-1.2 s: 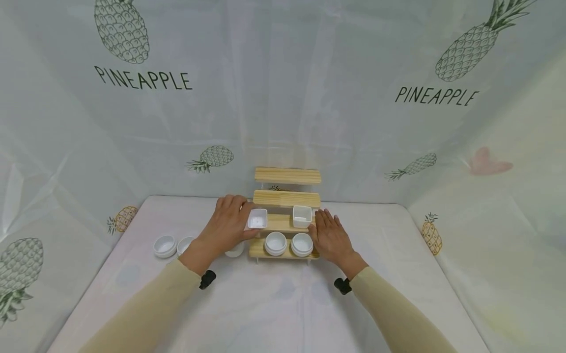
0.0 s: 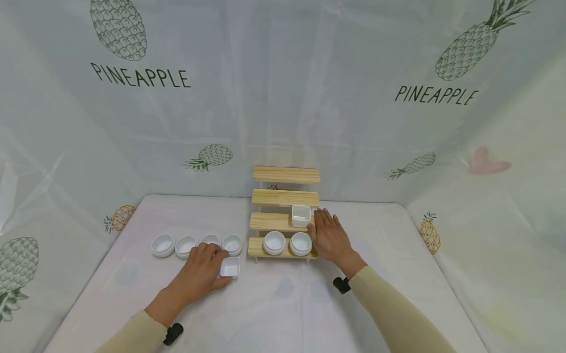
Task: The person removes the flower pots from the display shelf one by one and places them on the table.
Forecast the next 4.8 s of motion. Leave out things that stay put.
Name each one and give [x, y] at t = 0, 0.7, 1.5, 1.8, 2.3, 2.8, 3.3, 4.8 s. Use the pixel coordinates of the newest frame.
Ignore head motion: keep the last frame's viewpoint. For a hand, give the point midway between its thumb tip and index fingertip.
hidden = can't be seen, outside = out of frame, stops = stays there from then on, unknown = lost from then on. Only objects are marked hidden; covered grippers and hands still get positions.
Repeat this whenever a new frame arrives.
left hand: [227, 271] [228, 269] [227, 269] [233, 261] [272, 224] [289, 212] [299, 216] [302, 217]

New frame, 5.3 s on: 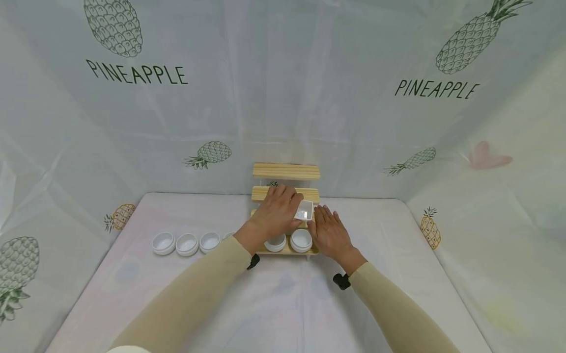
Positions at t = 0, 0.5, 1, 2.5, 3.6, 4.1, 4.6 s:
white square flower pot: [304, 211] [297, 209] [282, 208] [222, 228] [206, 253] [209, 263] [210, 263]
left hand: [302, 212] [294, 210] [279, 211] [217, 231] [202, 257] [205, 267] [206, 266]

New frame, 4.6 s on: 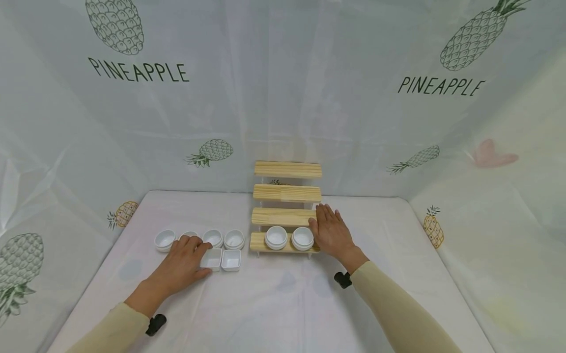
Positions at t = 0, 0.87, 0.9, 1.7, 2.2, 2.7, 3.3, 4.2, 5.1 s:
white round flower pot: [276, 237] [276, 237] [276, 237] [276, 237] [278, 238] [277, 240] [275, 240] [248, 242] [192, 247]
left hand: [207, 263] [211, 262] [212, 261] [266, 242] [277, 240] [276, 244] [274, 243] [247, 245] [188, 252]

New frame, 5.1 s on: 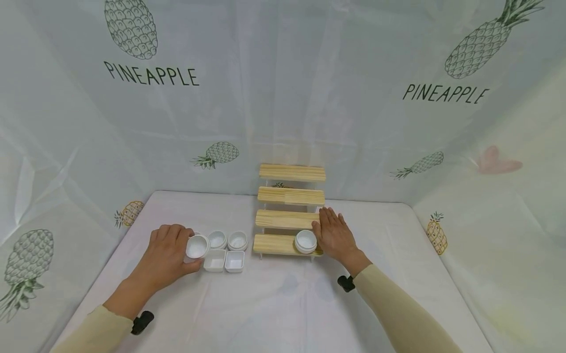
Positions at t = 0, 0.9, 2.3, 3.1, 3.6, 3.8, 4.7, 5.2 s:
white round flower pot: [196, 247] [190, 261] stops
left hand: [193, 252] [184, 266] [188, 265] [189, 262] [236, 246] [257, 244] [307, 244] [309, 247]

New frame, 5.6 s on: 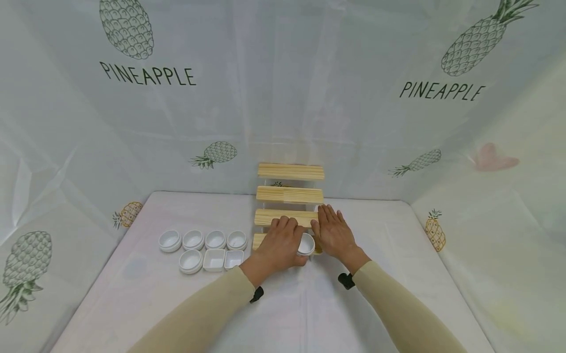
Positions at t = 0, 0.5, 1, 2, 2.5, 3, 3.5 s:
white round flower pot: [305, 244] [295, 243] [274, 244] [202, 241] [162, 250] [163, 259] hidden
left hand: [305, 247] [294, 247] [272, 248] [198, 246] [157, 255] [157, 264] unknown

